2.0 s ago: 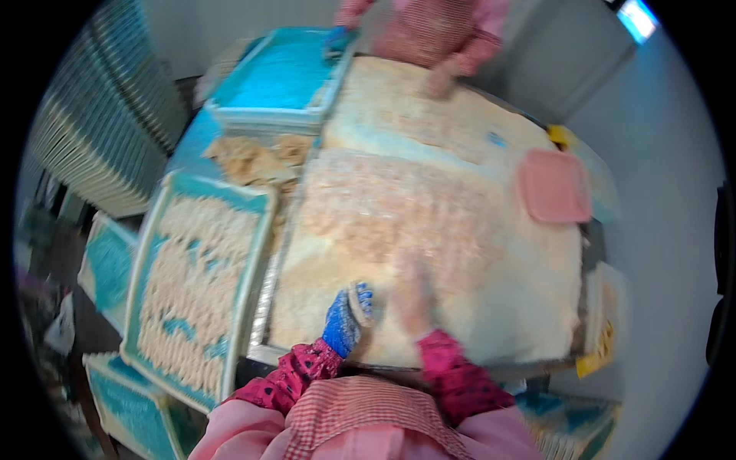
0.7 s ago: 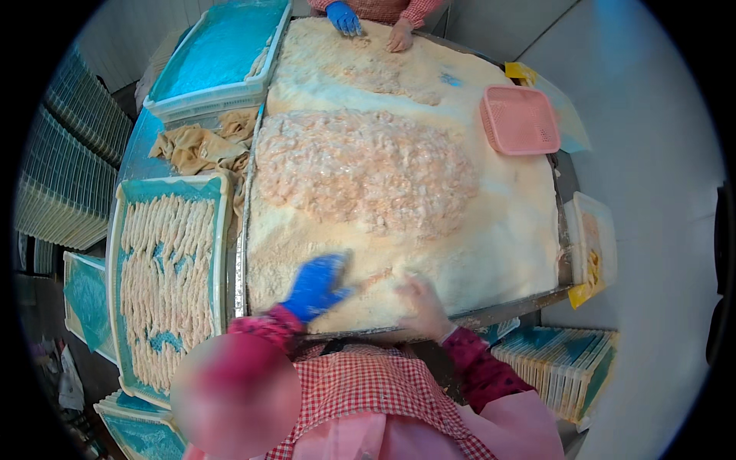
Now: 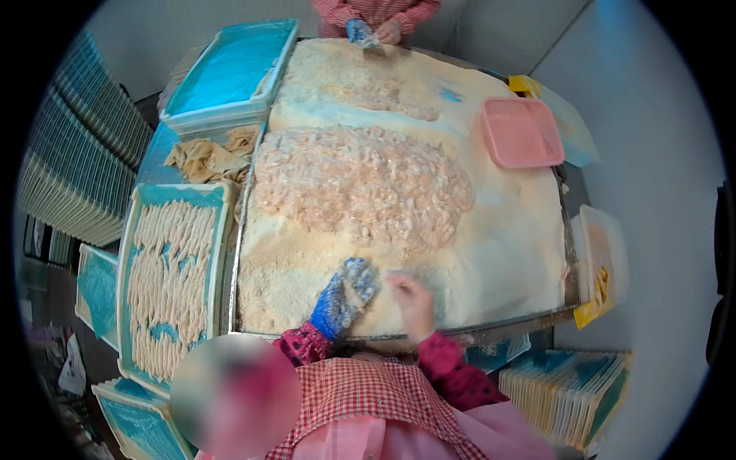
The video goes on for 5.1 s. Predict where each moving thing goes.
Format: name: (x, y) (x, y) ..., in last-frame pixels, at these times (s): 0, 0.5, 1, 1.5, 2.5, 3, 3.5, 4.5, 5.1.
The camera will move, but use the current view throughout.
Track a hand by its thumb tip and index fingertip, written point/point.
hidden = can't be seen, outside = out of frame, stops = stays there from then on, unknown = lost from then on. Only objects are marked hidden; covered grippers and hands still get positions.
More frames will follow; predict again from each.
floured chicken strip: (352, 294) (349, 293) (320, 285) (272, 287) (188, 289) (128, 373) hidden hidden hidden
floured chicken strip: hidden hidden hidden hidden hidden (364, 193) (375, 234) hidden (172, 310)
left hand: (340, 270)/(354, 258) (333, 272)/(353, 260) (304, 259)/(326, 248) (328, 311)/(316, 272) (173, 292)/(181, 277) (125, 346)/(129, 339) (140, 338)/(136, 331) (388, 277)/(385, 262) (169, 315)/(165, 292)
right hand: (392, 286)/(391, 274) (410, 287)/(406, 278) (368, 309)/(361, 296) (327, 307)/(319, 275) (355, 210)/(357, 190) (361, 202)/(362, 195) (363, 238)/(364, 231) (421, 271)/(418, 256) (386, 274)/(376, 249)

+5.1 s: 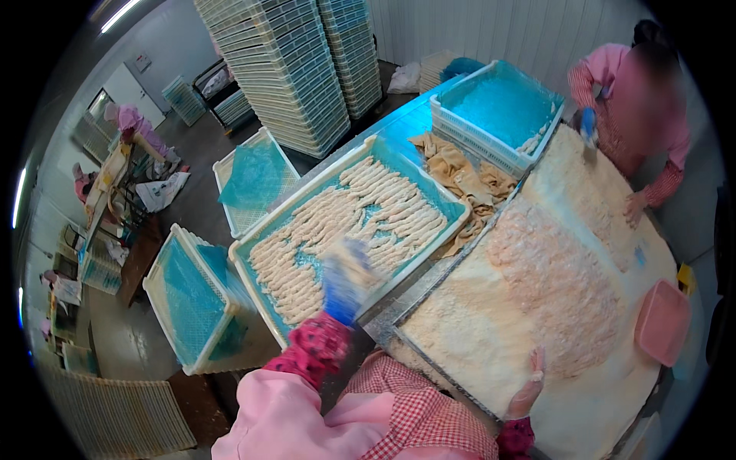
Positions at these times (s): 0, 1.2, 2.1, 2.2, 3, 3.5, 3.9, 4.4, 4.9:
white perforated plastic tray: (186, 299) (189, 302) (181, 291) (187, 281) (339, 247) (340, 238) stops
blue plastic liner sheet: (187, 301) (187, 301) (172, 291) (177, 282) (327, 254) (330, 248) (301, 236) (256, 199) (328, 241)
left hand: (356, 268)/(356, 243) (211, 334)/(216, 339) (191, 344)/(194, 342) (196, 347)/(200, 342) (270, 316)/(273, 316) (287, 315)/(262, 285) (274, 288)/(276, 276) (232, 319)/(233, 303) (295, 338)/(302, 329)
right hand: (541, 374)/(541, 349) (508, 329)/(511, 317) (345, 290)/(333, 275) (339, 291)/(328, 274) (372, 304)/(401, 279) (352, 251)/(339, 241) (356, 204)/(352, 203) (433, 161)/(414, 154) (453, 218)/(443, 221)

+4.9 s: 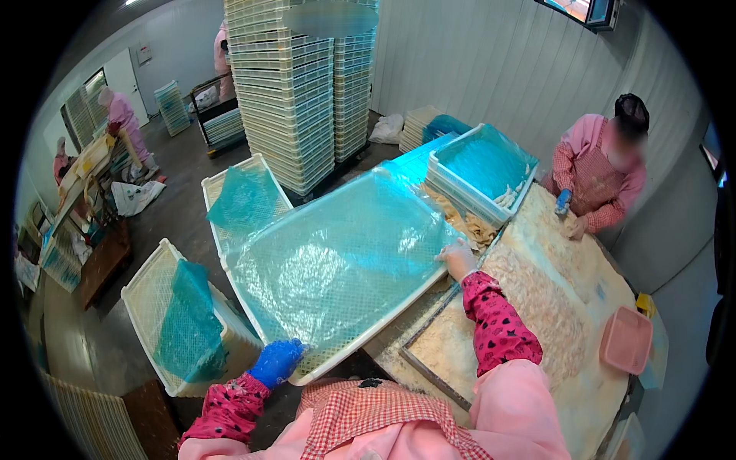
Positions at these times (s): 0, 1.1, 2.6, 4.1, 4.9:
blue plastic liner sheet: (342, 267) (369, 260) stops
floured chicken strip: hidden (533, 377) (482, 387) (468, 340) (444, 247)
left hand: (300, 359)/(307, 350) (481, 395)/(502, 385) (456, 380)/(478, 359) (467, 313)/(472, 312) (451, 264)/(451, 255)
right hand: (448, 257)/(438, 259) (531, 383)/(537, 377) (514, 399)/(530, 380) (515, 354)/(529, 342) (516, 377)/(520, 368)

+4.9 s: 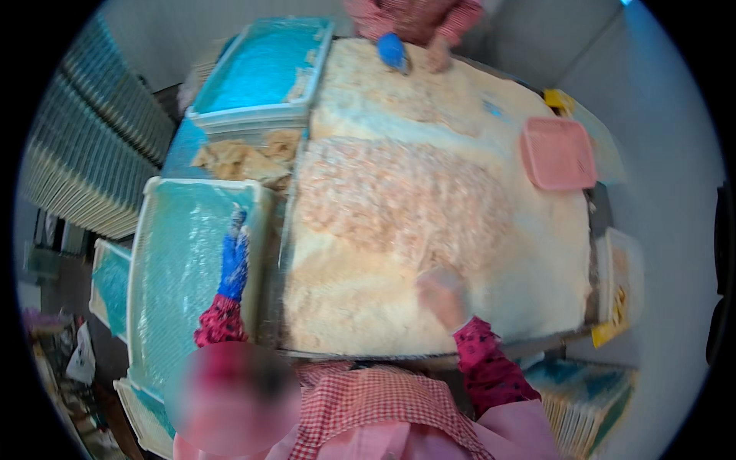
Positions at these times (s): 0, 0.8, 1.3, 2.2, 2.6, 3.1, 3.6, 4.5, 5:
floured chicken strip: (430, 269) (409, 307) (394, 308) (226, 339) hidden hidden hidden hidden hidden
floured chicken strip: hidden hidden (450, 296) (461, 290) (441, 296) (416, 303) (392, 319) (245, 239) hidden
left hand: (257, 233)/(257, 214) (373, 314)/(381, 296) (402, 300)/(402, 286) (214, 334)/(222, 320) (275, 319)/(261, 294) (397, 312)/(406, 294) (384, 301)/(396, 293) (260, 257)/(254, 239) (388, 318)/(399, 302)
right hand: (429, 292)/(427, 282) (447, 280)/(454, 269) (449, 294)/(460, 270) (455, 289)/(456, 284) (441, 311)/(439, 295) (453, 310)/(457, 293) (420, 285)/(428, 257) (457, 310)/(454, 304) (470, 312)/(482, 289)

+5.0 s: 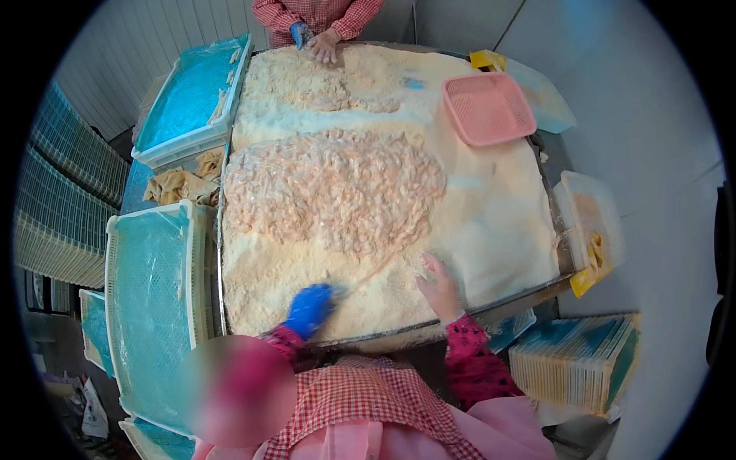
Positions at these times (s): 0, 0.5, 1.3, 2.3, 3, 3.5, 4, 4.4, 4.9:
floured chicken strip: (366, 276) (326, 289) (133, 325) hidden hidden hidden hidden hidden hidden
floured chicken strip: hidden hidden hidden hidden (316, 280) (321, 290) (301, 297) (357, 274) (249, 260)
left hand: (333, 306)/(340, 288) (326, 301)/(326, 286) (140, 320)/(142, 308) (378, 304)/(376, 282) (315, 296)/(315, 283) (324, 297)/(321, 281) (312, 302)/(304, 280) (370, 288)/(368, 271) (340, 273)/(356, 266)
right hand: (410, 283)/(418, 256) (370, 287)/(365, 267) (418, 207)/(417, 201) (397, 260)/(398, 250) (424, 216)/(427, 208) (407, 283)/(411, 269) (396, 298)/(389, 291) (414, 263)/(414, 246) (356, 270)/(358, 243)

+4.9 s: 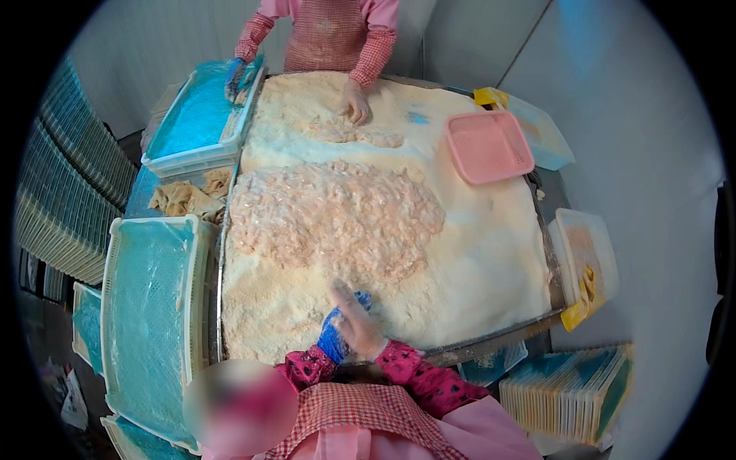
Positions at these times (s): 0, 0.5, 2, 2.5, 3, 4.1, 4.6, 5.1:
floured chicken strip: (251, 279) (172, 254) (180, 267) stops
floured chicken strip: hidden (428, 257) (316, 316) (246, 317) (186, 314) (178, 339) stops
left hand: (338, 300)/(354, 296) (173, 258)/(178, 256) (301, 302)/(318, 288) (316, 316)/(320, 291) (163, 304)/(177, 292) (316, 334)/(311, 308) (306, 330)/(309, 314) (308, 329)/(309, 312)
right hand: (354, 299)/(358, 274) (430, 263)/(431, 255) (333, 338)/(328, 323) (314, 334)/(309, 297) (357, 236)/(350, 227) (379, 307)/(382, 297) (424, 262)/(425, 252) (398, 240)/(400, 238)

